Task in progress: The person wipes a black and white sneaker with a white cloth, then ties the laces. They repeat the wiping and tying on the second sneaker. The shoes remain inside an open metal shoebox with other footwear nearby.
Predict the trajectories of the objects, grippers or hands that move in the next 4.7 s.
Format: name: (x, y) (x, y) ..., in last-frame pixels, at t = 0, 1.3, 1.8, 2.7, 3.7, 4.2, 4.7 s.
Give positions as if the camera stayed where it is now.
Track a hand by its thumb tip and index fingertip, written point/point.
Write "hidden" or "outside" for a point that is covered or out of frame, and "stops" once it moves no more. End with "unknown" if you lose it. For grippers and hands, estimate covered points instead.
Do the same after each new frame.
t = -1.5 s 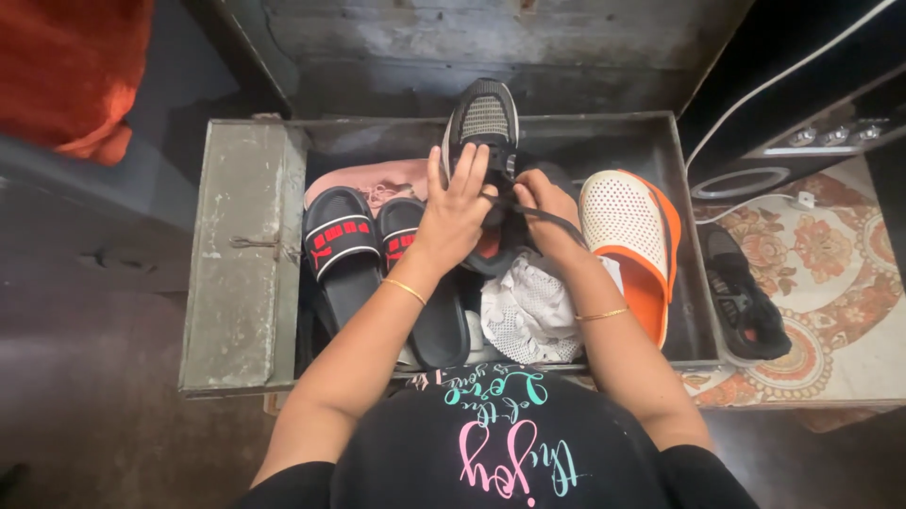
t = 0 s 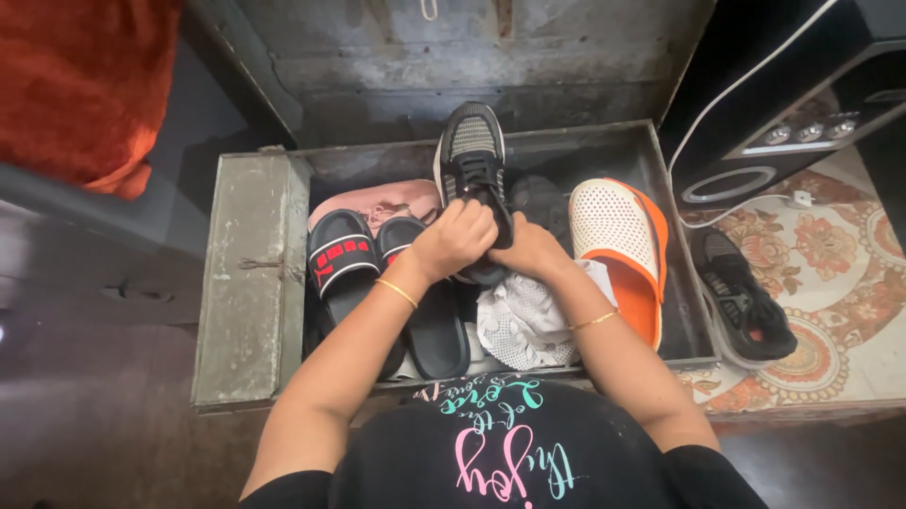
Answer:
black and white knit sneaker: (474, 181) (441, 198) (447, 192) (447, 191) (453, 163) (455, 177) (470, 228)
white cloth: (527, 320) (486, 199) (528, 252) (510, 236) hidden hidden hidden
left hand: (483, 236)/(484, 224) (444, 173)/(441, 170) (447, 174)/(441, 176) (448, 176)/(442, 178) (411, 145)/(444, 136) (414, 142)/(442, 139) (456, 192)/(469, 174)
right hand: (491, 254)/(514, 227) (505, 236)/(508, 182) (469, 249)/(464, 245) (458, 243)/(442, 228) (445, 198)/(441, 171) (435, 206)/(426, 186) (464, 297)/(454, 272)

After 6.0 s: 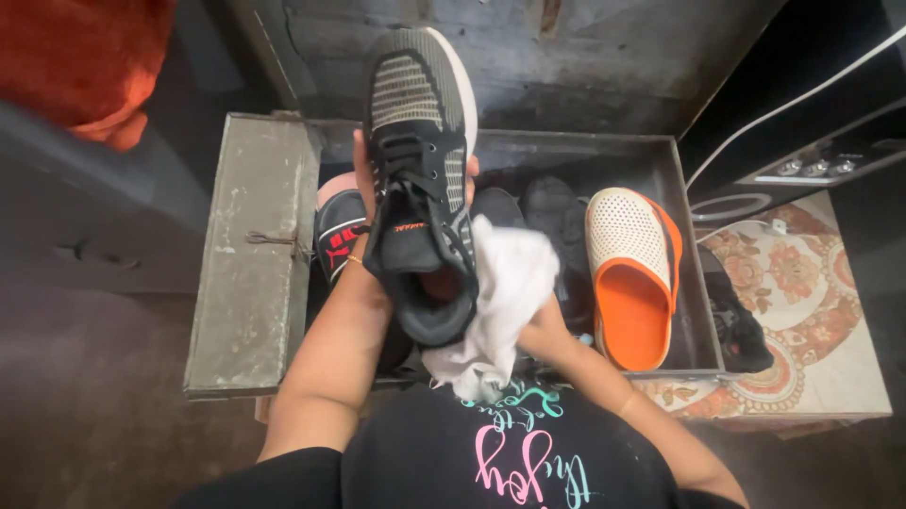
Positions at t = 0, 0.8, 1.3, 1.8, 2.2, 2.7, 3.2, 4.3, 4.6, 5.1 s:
black and white knit sneaker: (420, 184) (433, 184) (487, 242) (489, 166) (507, 186) (481, 155) (462, 153) (465, 121) (472, 150) (480, 178)
white cloth: (498, 304) (508, 264) (526, 119) (514, 248) (494, 186) (514, 269) (573, 293) (468, 215) (500, 239) (513, 274)
left hand: (351, 132)/(460, 135) (367, 118)/(459, 127) (434, 150)/(487, 162) (461, 136)/(469, 103) (474, 140)/(474, 94) (435, 128)/(456, 94) (402, 118)/(457, 104) (424, 122)/(504, 138) (419, 128)/(483, 143) (392, 130)/(457, 114)
right hand: (513, 294)/(513, 255) (489, 273)/(489, 231) (479, 176)/(513, 95) (496, 301)/(473, 278) (534, 184)/(552, 128) (472, 301)/(463, 270) (587, 265)/(592, 252) (464, 192)/(469, 142) (460, 264)/(445, 225) (517, 302)/(506, 287)

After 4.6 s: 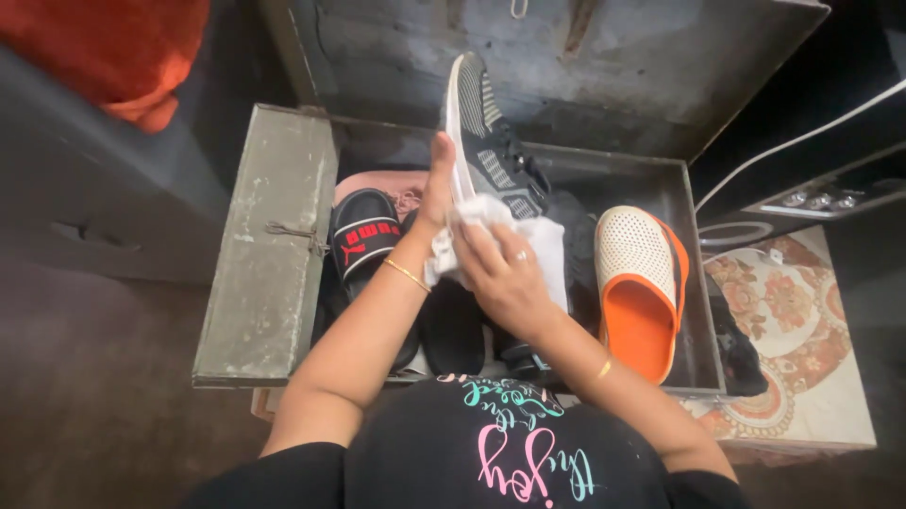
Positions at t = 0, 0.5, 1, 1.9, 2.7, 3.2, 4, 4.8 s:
black and white knit sneaker: (486, 158) (491, 186) (491, 192) (492, 209) (512, 232) (506, 253) (498, 240) (499, 219)
white cloth: (510, 247) (519, 282) (599, 246) (594, 300) (565, 272) (549, 245) (549, 213) (556, 249)
left hand: (435, 134)/(496, 153) (408, 134)/(472, 123) (405, 137)/(474, 122) (464, 145)/(489, 150) (508, 313)/(488, 223) (507, 297)/(486, 215) (501, 296)/(476, 216) (500, 297)/(477, 217)
right hand: (468, 269)/(457, 231) (522, 311)/(512, 295) (601, 250)/(617, 239) (613, 292)/(613, 273) (508, 295)/(492, 271) (507, 200)/(509, 189) (507, 177)/(503, 163) (495, 243)/(491, 224)

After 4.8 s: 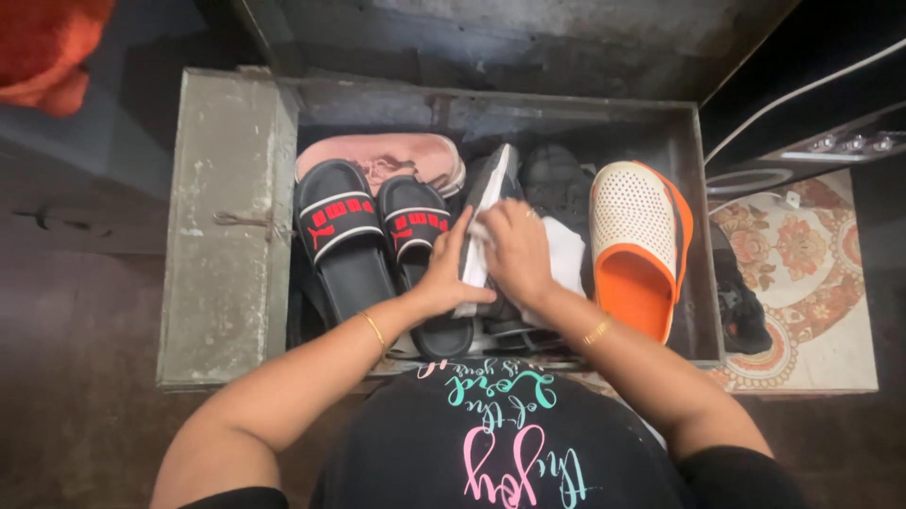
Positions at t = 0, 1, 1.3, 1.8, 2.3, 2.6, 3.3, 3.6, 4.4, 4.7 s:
black and white knit sneaker: (490, 212) (491, 224) (489, 230) (517, 233) (508, 237) (508, 243) (496, 253) (454, 212) (464, 232) (440, 176)
white cloth: (552, 254) (542, 287) (539, 314) (614, 276) (582, 245) (567, 287) (569, 244) (503, 259) (588, 158) (519, 249)
left hand: (491, 299)/(465, 209) (420, 226)/(461, 217) (493, 246)/(461, 213) (510, 266)/(510, 209) (506, 287)/(484, 202) (476, 287)/(513, 250) (485, 234)/(499, 196) (459, 210)/(474, 171) (440, 212)/(476, 191) (431, 193)/(465, 181)
right hand: (483, 246)/(478, 227) (461, 282)/(450, 261) (450, 348)/(432, 325) (604, 247)/(619, 210) (591, 137)/(600, 110) (575, 162)/(568, 143) (569, 147)/(582, 115) (490, 216)/(492, 173) (578, 84)/(607, 49) (516, 234)/(533, 199)

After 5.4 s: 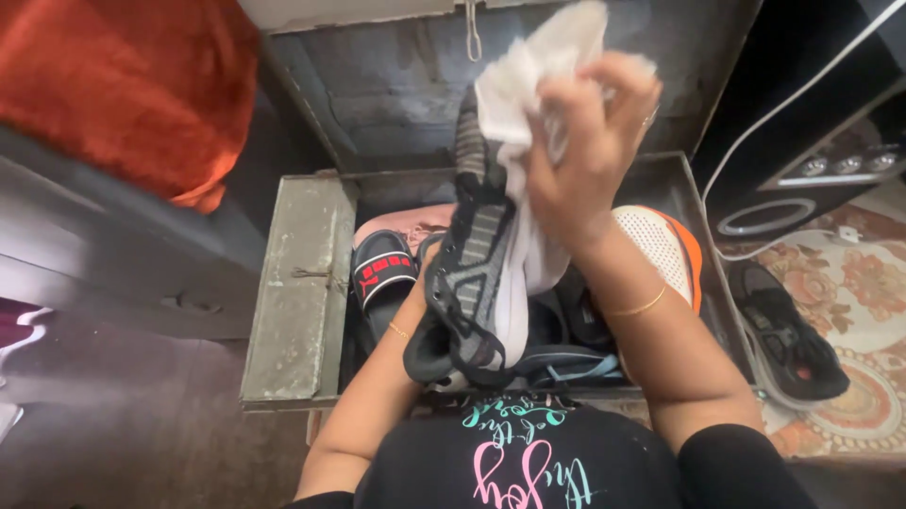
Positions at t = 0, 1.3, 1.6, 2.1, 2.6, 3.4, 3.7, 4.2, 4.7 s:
black and white knit sneaker: (474, 257) (421, 195) (478, 208) (482, 224) (489, 226) (489, 237) stops
white cloth: (531, 127) (526, 318) (567, 324) (547, 331) stops
left hand: (453, 233)/(476, 211) (446, 194)/(454, 173) (452, 206)/(455, 189) (473, 233)/(444, 199) (426, 207)/(438, 216) (505, 184)/(506, 155) (502, 229)/(502, 177) (479, 226)/(478, 214) (469, 209)/(477, 203)
right hand: (528, 111)/(548, 95) (530, 321)/(517, 303) (564, 249)/(573, 240) (514, 261)/(531, 246) (580, 190)/(562, 199) (479, 215)/(478, 218) (503, 193)/(502, 200) (505, 195)/(512, 213) (525, 183)/(511, 184)

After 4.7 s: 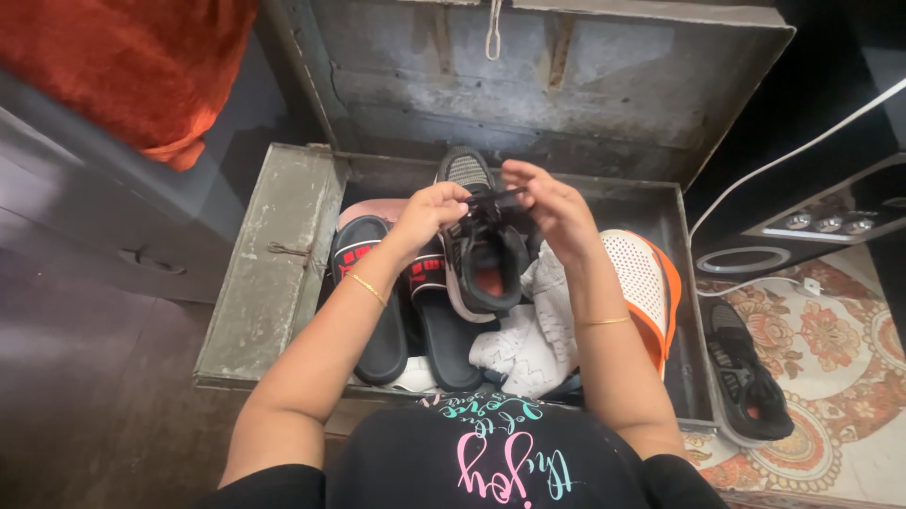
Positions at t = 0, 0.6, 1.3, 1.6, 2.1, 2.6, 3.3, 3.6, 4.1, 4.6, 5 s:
black and white knit sneaker: (480, 235) (480, 241) (477, 247) (472, 246) (475, 249) (477, 252) (473, 253) (479, 259) (473, 253) stops
left hand: (464, 208)/(473, 204) (451, 210)/(457, 175) (480, 193)/(490, 190) (466, 197)/(468, 190) (473, 191)/(472, 196) (474, 212)/(475, 207) (468, 176)/(470, 155) (488, 224)/(488, 199) (479, 244)/(494, 213) (459, 235)/(460, 230) (461, 222)/(464, 229)
right hand: (526, 189)/(512, 189) (579, 168)/(567, 184) (481, 223)/(478, 231) (489, 213)/(480, 214) (485, 219)/(476, 229) (491, 222)/(492, 238) (477, 243)/(482, 247) (488, 226)/(486, 245) (492, 222)/(488, 233) (477, 245)/(471, 238) (471, 234)/(475, 222)

